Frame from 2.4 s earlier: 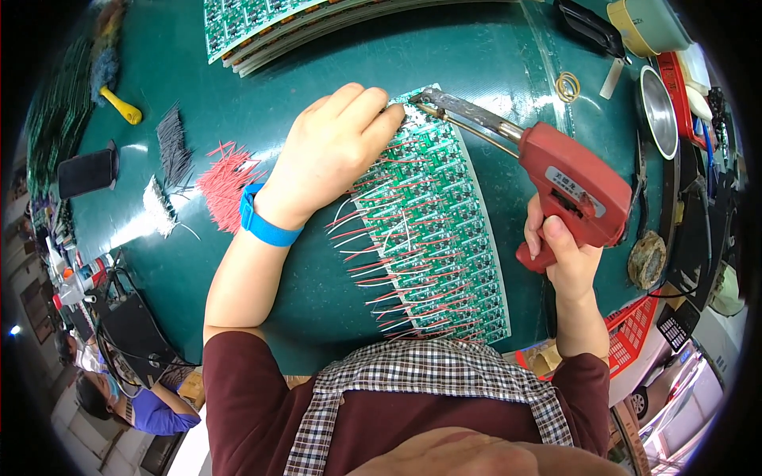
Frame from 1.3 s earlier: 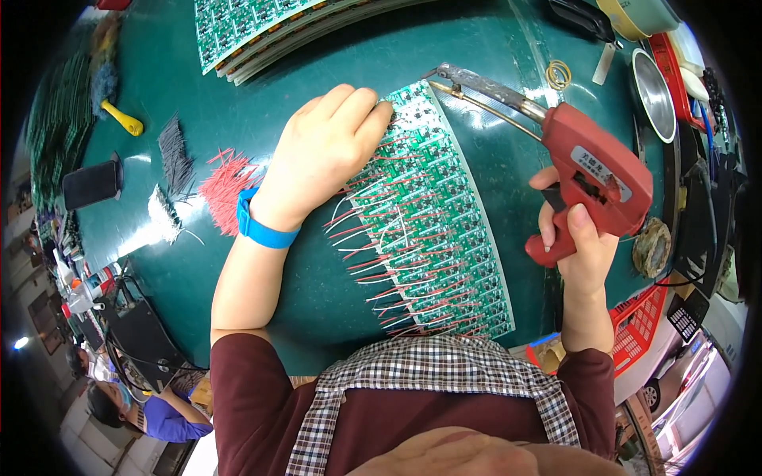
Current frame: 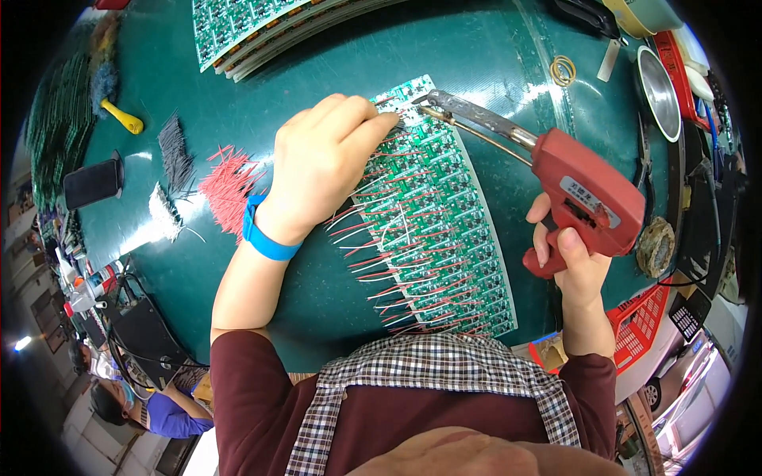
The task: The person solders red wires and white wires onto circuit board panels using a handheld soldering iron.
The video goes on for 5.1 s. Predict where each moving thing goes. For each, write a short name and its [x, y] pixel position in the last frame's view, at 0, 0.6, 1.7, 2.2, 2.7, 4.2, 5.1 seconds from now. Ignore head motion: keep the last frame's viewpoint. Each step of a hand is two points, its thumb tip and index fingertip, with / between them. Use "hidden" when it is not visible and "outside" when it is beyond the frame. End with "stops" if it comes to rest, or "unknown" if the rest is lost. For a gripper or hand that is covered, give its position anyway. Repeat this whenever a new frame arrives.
red soldering gun: [581, 190] [573, 195] [598, 198] [579, 214] [574, 217] [674, 226] [603, 119]
left hand: [375, 143]/[389, 121] [383, 145]/[395, 123] [386, 144]/[391, 129] [386, 164]/[404, 143] [389, 164]/[412, 141] [334, 98]/[337, 90] [359, 101]/[355, 95]
right hand: [563, 232]/[553, 176] [552, 233]/[548, 181] [583, 243]/[575, 178] [562, 255]/[550, 201] [555, 259]/[545, 208] [658, 249]/[665, 211] [599, 148]/[589, 103]

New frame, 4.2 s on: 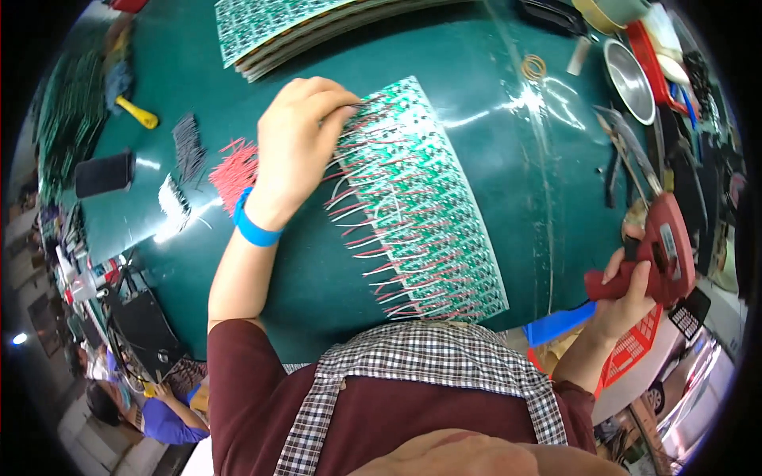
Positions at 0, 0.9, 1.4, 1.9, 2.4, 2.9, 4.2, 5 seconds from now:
red soldering gun: [664, 238] [593, 136] [589, 134] [601, 132] [602, 131] [602, 132] [598, 126] [581, 129]
small bunch of black wires: [355, 107] [363, 106] [372, 100] [343, 94] [241, 151] [368, 99] [286, 70] [349, 99]
left hand: [350, 110]/[354, 104] [373, 114]/[369, 109] [380, 106]/[373, 101] [349, 101]/[346, 92] [263, 152]/[263, 148] [371, 103]/[369, 94] [293, 54]/[313, 50] [366, 101]/[368, 105]
right hand: [648, 260]/[657, 224] [588, 163]/[582, 123] [583, 163]/[579, 122] [600, 160]/[592, 121] [601, 156]/[589, 119] [598, 157]/[591, 120] [596, 155]/[585, 117] [583, 158]/[572, 120]

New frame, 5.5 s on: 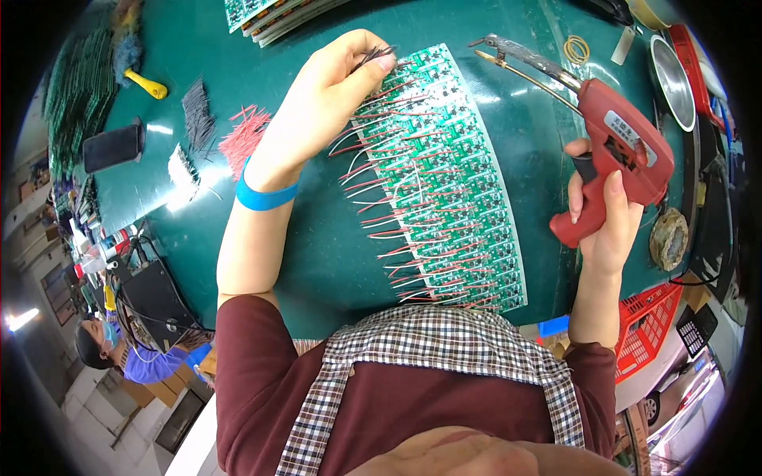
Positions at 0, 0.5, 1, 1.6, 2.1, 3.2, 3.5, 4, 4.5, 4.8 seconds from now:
red soldering gun: [621, 139] [611, 138] [614, 139] [600, 139] [587, 139] [624, 135] [625, 132] [600, 86] [611, 82] [631, 90]
small bunch of black wires: [374, 55] [404, 65] [417, 71] [423, 69] [413, 75] [390, 62] [310, 42] [331, 118] [347, 176] [333, 220]
left hand: [391, 65]/[394, 65] [414, 71]/[406, 63] [424, 78]/[414, 70] [424, 75]/[414, 65] [417, 78]/[404, 72] [398, 66]/[388, 68] [322, 48]/[331, 67] [299, 145]/[309, 154] [360, 176]/[352, 178] [335, 225]/[327, 189]
right hand: [618, 169]/[610, 125] [609, 172]/[595, 125] [611, 172]/[597, 125] [596, 174]/[581, 134] [588, 172]/[576, 128] [622, 165]/[611, 119] [627, 156]/[610, 115] [605, 106]/[589, 73] [615, 101]/[595, 70] [633, 112]/[615, 75]

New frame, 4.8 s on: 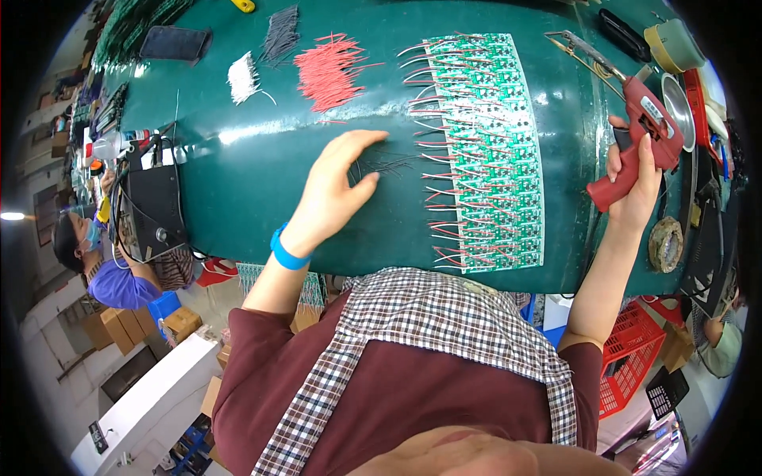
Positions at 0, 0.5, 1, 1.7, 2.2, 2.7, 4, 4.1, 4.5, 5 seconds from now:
red soldering gun: [649, 121] [650, 123] [648, 123] [588, 135] [630, 164] [618, 185] [619, 202] [620, 202] [608, 197] [627, 202]
left hand: [375, 175]/[381, 137] [349, 173]/[366, 158] [343, 177]/[345, 172] [434, 162]/[440, 162] [464, 95]/[468, 88] [472, 111]/[484, 101] [467, 106]/[482, 100] stops
right hand: [648, 136]/[638, 110] [648, 137]/[639, 111] [647, 139]/[636, 111] [571, 157]/[594, 112] [599, 181]/[617, 149] [603, 208]/[596, 172] [603, 229]/[595, 188] [602, 229]/[594, 188] [588, 224]/[583, 184] [615, 230]/[606, 189]

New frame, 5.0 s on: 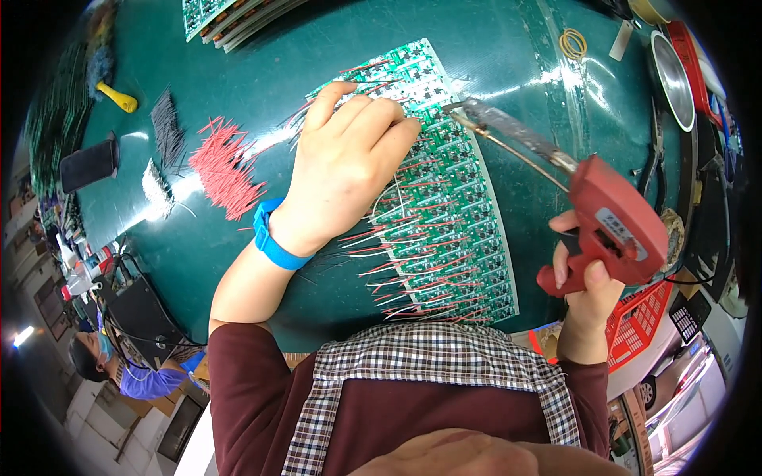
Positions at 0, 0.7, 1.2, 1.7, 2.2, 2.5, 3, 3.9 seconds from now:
red soldering gun: [613, 217] [597, 230] [588, 234] [588, 234] [594, 239] [594, 248] [587, 254] [590, 255]
left hand: [388, 139]/[411, 127] [393, 135]/[407, 121] [405, 155]/[424, 136] [404, 158]/[425, 137] [402, 157]/[425, 136] [400, 161]/[425, 139] [413, 178]/[434, 157] [413, 178]/[434, 158]
right hand: [597, 266]/[585, 193] [572, 270]/[570, 214] [566, 274]/[555, 229] [566, 271]/[561, 221] [571, 278]/[566, 219] [572, 286]/[566, 230] [563, 294]/[555, 243] [569, 293]/[564, 237]

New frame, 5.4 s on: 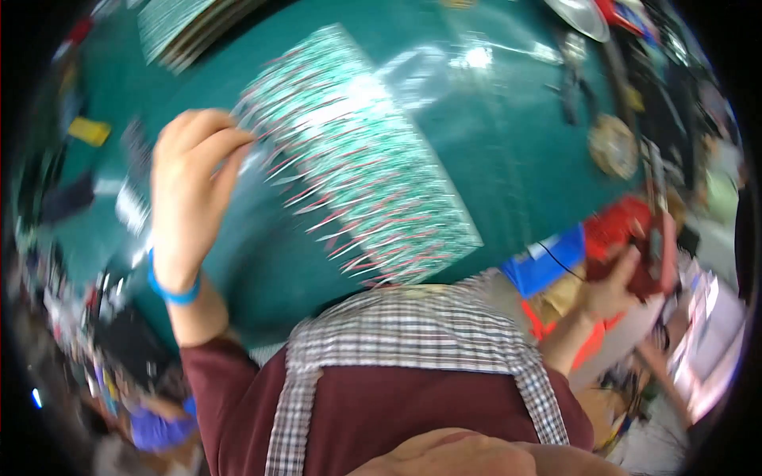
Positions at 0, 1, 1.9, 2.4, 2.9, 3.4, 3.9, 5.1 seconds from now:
red soldering gun: [658, 248] [632, 229] [627, 220] [628, 221] [627, 221] [621, 227] [532, 205] [583, 216]
small bunch of black wires: hidden hidden [285, 208] [273, 204] [284, 218] [299, 236] [429, 259] hidden
left hand: [244, 151]/[248, 138] [281, 221]/[280, 221] [286, 206]/[291, 197] [281, 202]/[284, 196] [269, 205]/[265, 178] [307, 219]/[319, 211] [426, 254]/[437, 248] [361, 182]/[366, 168]
right hand: [629, 244]/[637, 230] [610, 239]/[623, 206] [602, 233]/[618, 196] [604, 232]/[615, 195] [604, 234]/[616, 198] [568, 234]/[603, 194] [493, 233]/[529, 170] [538, 237]/[565, 179]

